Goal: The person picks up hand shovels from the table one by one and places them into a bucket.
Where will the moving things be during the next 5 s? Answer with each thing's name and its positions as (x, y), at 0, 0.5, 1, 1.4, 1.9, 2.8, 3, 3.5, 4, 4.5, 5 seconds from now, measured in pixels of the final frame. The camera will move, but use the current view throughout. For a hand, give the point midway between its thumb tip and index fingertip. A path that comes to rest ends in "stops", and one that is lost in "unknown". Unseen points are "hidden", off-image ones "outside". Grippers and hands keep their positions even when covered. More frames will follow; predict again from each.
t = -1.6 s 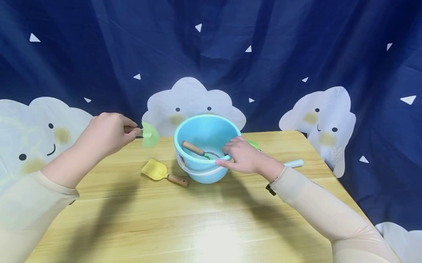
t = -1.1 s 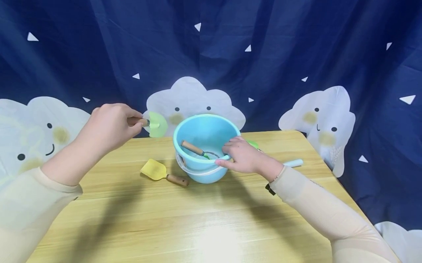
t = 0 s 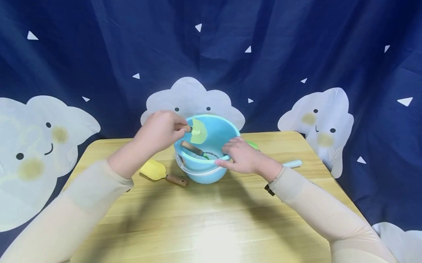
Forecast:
light green hand shovel with wooden handle: (194, 131) (209, 136) (213, 143) (214, 144) (217, 146) (218, 151) (218, 152) (216, 154) stops
left hand: (186, 129) (203, 133) (207, 139) (205, 142) (210, 145) (215, 150) (214, 152) (208, 155) (207, 157) stops

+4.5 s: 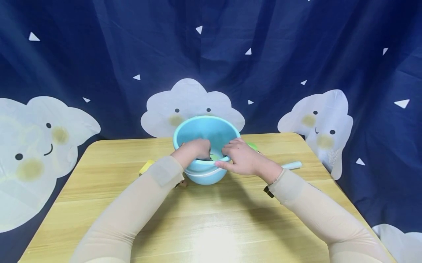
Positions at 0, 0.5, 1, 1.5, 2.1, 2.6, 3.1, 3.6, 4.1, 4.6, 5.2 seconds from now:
left hand: (205, 158) (205, 158) (207, 157) (209, 150) (210, 137) (194, 126) (174, 129) (166, 145) (172, 159) (174, 172) (180, 183)

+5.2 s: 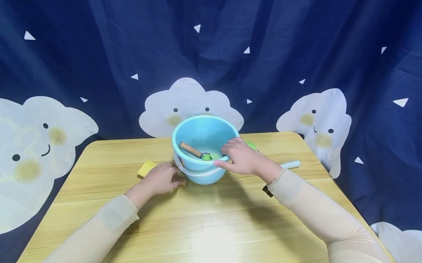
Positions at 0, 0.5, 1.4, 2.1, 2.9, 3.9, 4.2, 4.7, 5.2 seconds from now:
yellow hand shovel with wooden handle: (148, 169) (152, 170) (152, 170) (167, 179) (170, 173) (169, 175) (170, 178) (169, 176) (164, 164)
left hand: (179, 183) (177, 187) (177, 189) (177, 185) (173, 177) (172, 171) (172, 170) (169, 166) (163, 149)

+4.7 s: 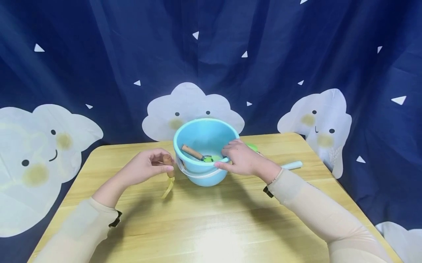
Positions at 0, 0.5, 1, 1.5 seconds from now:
yellow hand shovel with wooden handle: (171, 178) (165, 165) (165, 145) (177, 128)
left hand: (171, 167) (164, 151) (161, 128) (174, 105)

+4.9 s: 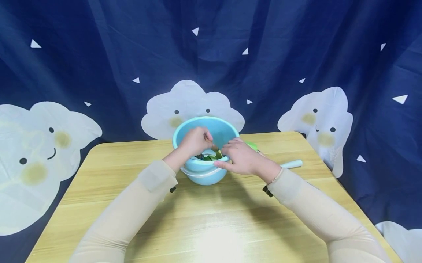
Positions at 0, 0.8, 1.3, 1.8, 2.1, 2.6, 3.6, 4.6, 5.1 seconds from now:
left hand: (213, 145) (207, 154) (206, 154) (206, 154) (206, 154) (206, 148) (205, 133) (202, 155) (201, 163)

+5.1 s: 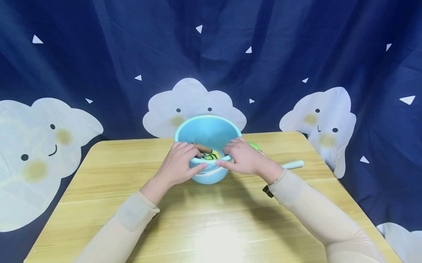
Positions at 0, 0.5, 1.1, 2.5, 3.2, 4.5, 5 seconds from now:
right hand: (222, 163) (222, 163) (223, 160) (253, 138) (263, 139) (261, 150) (260, 153)

